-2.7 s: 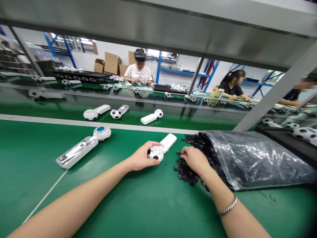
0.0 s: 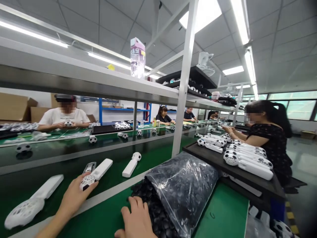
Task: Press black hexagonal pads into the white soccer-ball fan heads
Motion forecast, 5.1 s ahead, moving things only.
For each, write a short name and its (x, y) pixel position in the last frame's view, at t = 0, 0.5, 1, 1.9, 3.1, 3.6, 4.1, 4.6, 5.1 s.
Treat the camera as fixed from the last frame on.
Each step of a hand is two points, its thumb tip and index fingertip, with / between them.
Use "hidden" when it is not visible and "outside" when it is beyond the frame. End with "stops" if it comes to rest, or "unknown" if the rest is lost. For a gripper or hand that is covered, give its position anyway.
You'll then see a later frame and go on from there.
white soccer-ball handheld fan: (96, 175) (115, 185) stops
white soccer-ball handheld fan: (36, 201) hidden hidden outside outside outside outside outside outside
right hand: outside/(121, 215) (126, 223)/(124, 221) outside (123, 235)/outside outside outside outside outside outside

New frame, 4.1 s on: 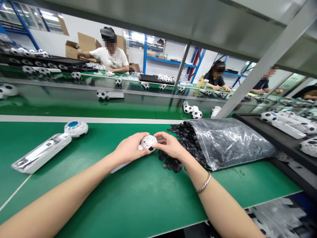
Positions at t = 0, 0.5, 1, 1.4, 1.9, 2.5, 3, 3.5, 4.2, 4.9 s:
white soccer-ball handheld fan: (146, 145) (143, 141) (139, 141) (138, 141) (139, 140) (141, 143) (142, 140) (140, 141) (141, 140) (131, 137)
black hexagonal pad: hidden (161, 150) (154, 146) (150, 149) (149, 148) hidden hidden hidden hidden hidden
black hexagonal pad: hidden hidden hidden hidden hidden hidden (159, 143) (150, 152) (150, 149) hidden
left hand: (148, 149)/(149, 135) (137, 146)/(152, 136) (137, 148)/(150, 135) (150, 153)/(150, 135) (150, 150)/(150, 136) (150, 158)/(153, 138) (150, 155)/(154, 141) (152, 156)/(155, 141) (150, 152)/(154, 139) (147, 154)/(150, 138)
right hand: (154, 146)/(155, 138) (160, 153)/(160, 149) (157, 146)/(154, 146) (153, 148)/(153, 149) (150, 149)/(152, 138) (161, 150)/(162, 148) (159, 144)/(159, 146) (154, 149)/(150, 151) (151, 150)/(154, 142) (174, 141)/(174, 142)

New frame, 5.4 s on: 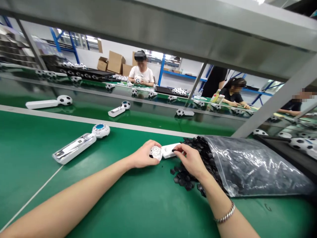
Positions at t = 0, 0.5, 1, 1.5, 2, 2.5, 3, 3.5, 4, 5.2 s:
white soccer-ball handheld fan: (162, 152) (163, 154) (161, 151) (173, 110) (225, 125) stops
white soccer-ball handheld fan: (119, 109) (119, 109) (119, 109) (119, 109) (150, 107) (152, 115) (156, 147) (157, 142) (160, 140) (161, 146)
black hexagonal pad: (174, 151) (159, 160) (157, 157) hidden hidden hidden hidden hidden hidden hidden
left hand: (157, 161)/(162, 148) (158, 164)/(163, 148) (158, 161)/(163, 151) (160, 123)/(159, 115) (148, 114)/(141, 111) (147, 124)/(143, 120) (142, 146)/(140, 141) (148, 146)/(146, 133) (158, 138)/(152, 137) (163, 158)/(164, 140)
right hand: (177, 151)/(175, 150) (162, 161)/(161, 161) (160, 158)/(162, 158) (167, 154)/(167, 146) (185, 151)/(181, 150) (183, 150)/(183, 146) (183, 151)/(182, 150) (176, 150)/(171, 147) (177, 149)/(174, 149) (173, 150)/(171, 149)

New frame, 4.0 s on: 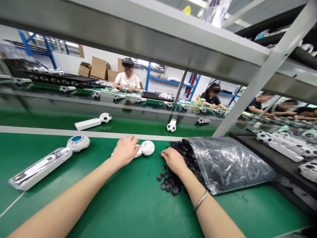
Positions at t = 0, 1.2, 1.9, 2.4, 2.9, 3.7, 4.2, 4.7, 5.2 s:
white soccer-ball handheld fan: (141, 149) (143, 158) (144, 158) (143, 156) (143, 159) (144, 158) stops
black hexagonal pad: hidden (156, 157) (153, 159) (149, 161) (148, 163) hidden hidden hidden hidden
black hexagonal pad: hidden hidden hidden hidden hidden hidden (154, 159) (150, 166) (152, 166)
left hand: (143, 146)/(138, 145) (149, 166)/(150, 147) (149, 166)/(151, 147) (150, 164)/(151, 148) (143, 164)/(149, 150) (140, 158)/(154, 152) (148, 174)/(153, 152) (153, 174)/(154, 152) (152, 170)/(154, 153)
right hand: (163, 155)/(161, 155) (158, 157)/(156, 156) (155, 159)/(154, 160) (152, 162)/(154, 159) (165, 156)/(165, 157) (161, 160)/(158, 159) (158, 160)/(154, 159) (153, 166)/(151, 166) (152, 166)/(154, 155)

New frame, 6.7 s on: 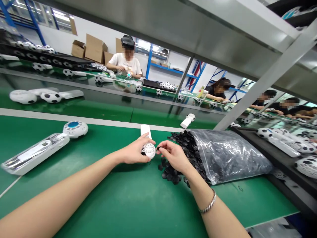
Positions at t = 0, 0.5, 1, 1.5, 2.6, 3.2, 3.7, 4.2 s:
white soccer-ball handheld fan: (148, 145) (147, 145) (148, 144) (148, 145) (155, 144) (155, 144) (155, 143) (156, 140)
black hexagonal pad: (158, 149) (152, 155) (154, 154) (152, 155) hidden hidden hidden hidden
left hand: (147, 159)/(155, 144) (151, 159)/(155, 145) (153, 158)/(156, 147) (152, 161)/(157, 149) (150, 155)/(152, 142) (148, 154)/(152, 142) (151, 153)/(152, 142) (150, 146)/(153, 136)
right hand: (162, 147)/(159, 147) (154, 155)/(154, 154) (154, 157)/(158, 154) (153, 156)/(159, 154) (158, 150)/(155, 146) (156, 151)/(156, 151) (153, 150)/(153, 149) (153, 146)/(156, 148)

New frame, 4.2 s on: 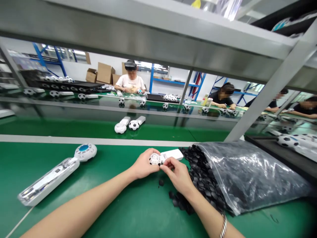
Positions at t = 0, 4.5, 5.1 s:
white soccer-ball handheld fan: (163, 158) (213, 135) (213, 135)
white soccer-ball handheld fan: (122, 124) (139, 166) (145, 169)
left hand: (159, 165)/(160, 153) (141, 163)/(152, 156) (141, 167)/(157, 159)
right hand: (162, 165)/(165, 167) (168, 194)/(168, 190) (167, 171)/(165, 171)

